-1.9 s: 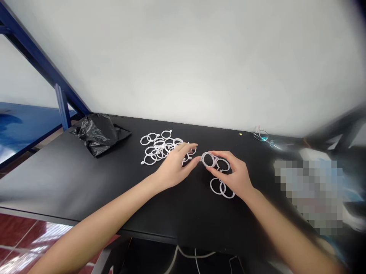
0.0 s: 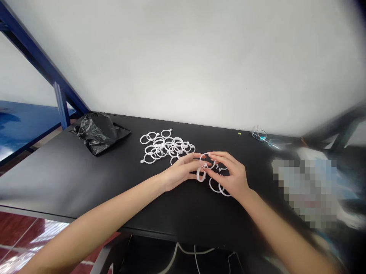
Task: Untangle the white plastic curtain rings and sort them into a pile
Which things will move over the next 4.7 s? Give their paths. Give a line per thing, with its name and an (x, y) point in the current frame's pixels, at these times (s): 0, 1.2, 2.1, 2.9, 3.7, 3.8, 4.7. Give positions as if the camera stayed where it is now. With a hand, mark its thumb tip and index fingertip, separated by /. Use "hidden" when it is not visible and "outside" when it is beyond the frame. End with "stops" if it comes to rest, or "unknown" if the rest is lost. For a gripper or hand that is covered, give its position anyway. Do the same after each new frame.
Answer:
white curtain ring: (201, 174) (198, 180) (195, 183) stops
white curtain ring: (208, 161) (211, 160) (199, 163) (189, 161) hidden hidden hidden
white curtain ring: (222, 164) (222, 164) (222, 164) (222, 164) (212, 161) (205, 163) (199, 162)
left hand: (206, 163)/(209, 159) (205, 172)/(201, 180) (198, 158)/(203, 160) (203, 167)/(192, 159) (200, 165)/(200, 154) (208, 175)/(208, 155) (202, 167)/(205, 154)
right hand: (207, 168)/(207, 158) (212, 165)/(213, 155) (211, 168)/(209, 163) (215, 161)/(214, 154) (213, 166)/(210, 156) (211, 169)/(207, 159) (212, 166)/(207, 160)

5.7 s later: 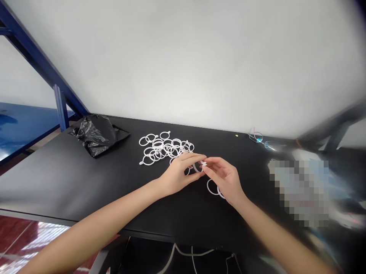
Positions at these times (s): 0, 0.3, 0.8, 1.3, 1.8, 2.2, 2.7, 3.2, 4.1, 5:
white curtain ring: (198, 167) (196, 165) (195, 166) (190, 162) hidden hidden hidden hidden hidden hidden
white curtain ring: (214, 186) (214, 186) (214, 186) (213, 185) (200, 169) (192, 168) (193, 164) hidden hidden hidden
white curtain ring: (224, 191) (224, 191) (224, 191) (224, 191) (209, 179) (216, 180) (216, 180) (212, 177) (207, 172) hidden
left hand: (204, 173)/(209, 158) (199, 171)/(208, 159) (201, 173)/(205, 163) (192, 162)/(196, 158) (201, 168)/(202, 166) (199, 157)/(198, 160) (204, 165)/(203, 160) (201, 172)/(195, 180) (200, 166)/(197, 159) (202, 176)/(204, 176)
right hand: (204, 169)/(204, 163) (205, 169)/(203, 168) (207, 170)/(205, 168) (212, 178)/(212, 178) (206, 170)/(206, 166) (207, 172)/(207, 165) (205, 173)/(202, 174) (202, 175)/(202, 181) (210, 165)/(209, 163) (203, 179)/(203, 176)

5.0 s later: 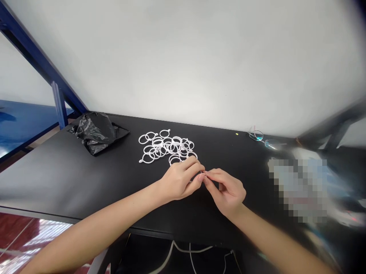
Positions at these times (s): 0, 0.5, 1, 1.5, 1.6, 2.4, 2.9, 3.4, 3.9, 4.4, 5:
pile of white curtain rings: (166, 148) (166, 148) (168, 150) (168, 150) (171, 152) (197, 163) (197, 164) (200, 157) stops
bunch of white curtain rings: hidden hidden hidden hidden hidden hidden hidden (185, 155) (178, 169) (179, 171) (187, 176)
left hand: (202, 175)/(205, 175) (202, 174)/(203, 179) (193, 158)/(189, 151) (166, 142)/(166, 131) (172, 147)/(171, 135) (182, 158)/(183, 148) (181, 157)/(187, 148) (182, 152)/(191, 152) (188, 158)/(182, 165) (191, 159)/(193, 152) (196, 175)/(199, 158)
right hand: (204, 178)/(203, 175) (204, 181)/(203, 182) (215, 162)/(215, 154) (170, 164)/(176, 135) (169, 161)/(174, 137) (204, 160)/(206, 155) (202, 156)/(198, 154) (213, 153)/(209, 146) (212, 154)/(207, 153) (207, 158)/(206, 159) (198, 170)/(193, 168)

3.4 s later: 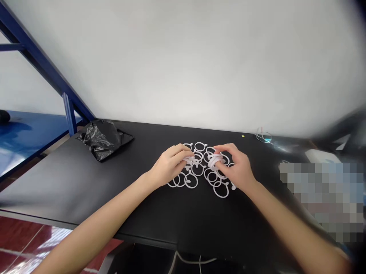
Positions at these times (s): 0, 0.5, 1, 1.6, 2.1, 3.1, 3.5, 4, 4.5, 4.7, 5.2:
bunch of white curtain rings: (189, 161) (179, 173) (179, 175) (186, 181) (181, 179) (185, 180) (187, 180) (193, 184) (191, 182) (190, 181) (189, 185)
left hand: (185, 158)/(195, 158) (192, 164)/(186, 171) (195, 165)/(197, 158) (201, 181)/(203, 164) (197, 170)/(208, 155) (209, 175)/(219, 176) (209, 175)/(216, 167) (201, 187)/(207, 176) (194, 182)/(202, 173) (195, 180)/(200, 170) (196, 184)/(188, 184)
right hand: (218, 158)/(214, 150) (217, 158)/(211, 158) (212, 164)/(211, 165) (203, 176)/(197, 175) (196, 194)/(194, 171) (190, 199)/(189, 184) (184, 205)/(188, 186) (191, 195)/(192, 202) (193, 185)/(189, 196) (195, 179)/(195, 193) (196, 188)/(198, 206)

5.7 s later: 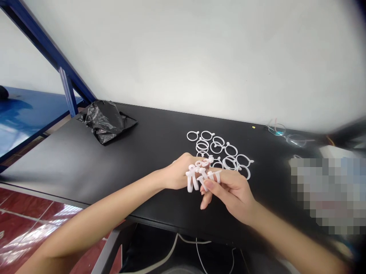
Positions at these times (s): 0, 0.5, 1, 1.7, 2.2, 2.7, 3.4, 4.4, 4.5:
bunch of white curtain rings: (202, 174) (207, 166) (214, 167) (189, 150) (159, 133) (151, 140) stops
bunch of white curtain rings: hidden hidden hidden (185, 171) (185, 171) (185, 171) (187, 171) (193, 169) (194, 167)
left hand: (206, 177)/(198, 177) (202, 166)/(203, 165) (204, 160)/(194, 172) (188, 150)/(193, 144) (154, 133)/(159, 130) (162, 143)/(164, 136) (177, 161)/(183, 158) (187, 162)/(194, 164) (189, 159)/(196, 163)
right hand: (206, 182)/(203, 202) (197, 180)/(198, 180) (209, 173)/(211, 196) (212, 158)/(207, 148) (221, 148)/(215, 148) (222, 164)/(220, 158) (214, 166)/(207, 168) (210, 150)/(210, 150) (210, 150)/(210, 150)

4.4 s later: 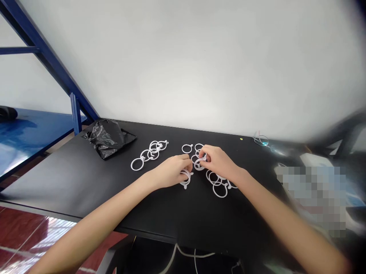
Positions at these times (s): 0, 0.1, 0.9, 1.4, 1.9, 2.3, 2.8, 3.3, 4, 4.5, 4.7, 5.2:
left hand: (182, 172)/(188, 174) (183, 170)/(190, 173) (194, 168)/(194, 160) (198, 176)/(200, 160) (197, 178)/(201, 154) (197, 177)/(201, 157) (194, 173)/(200, 171) (192, 167)/(191, 165) (195, 175)/(202, 167) (206, 171)/(215, 174) (206, 175)/(217, 174) (205, 174)/(211, 164)
right hand: (203, 161)/(202, 161) (203, 161)/(203, 161) (206, 167)/(204, 167) (201, 170)/(199, 169) (188, 193)/(183, 171) (185, 184)/(178, 167) (199, 158)/(196, 155) (204, 163)/(203, 161) (199, 174)/(199, 173) (188, 205)/(187, 189) (186, 197)/(187, 187) (181, 200)/(184, 186)

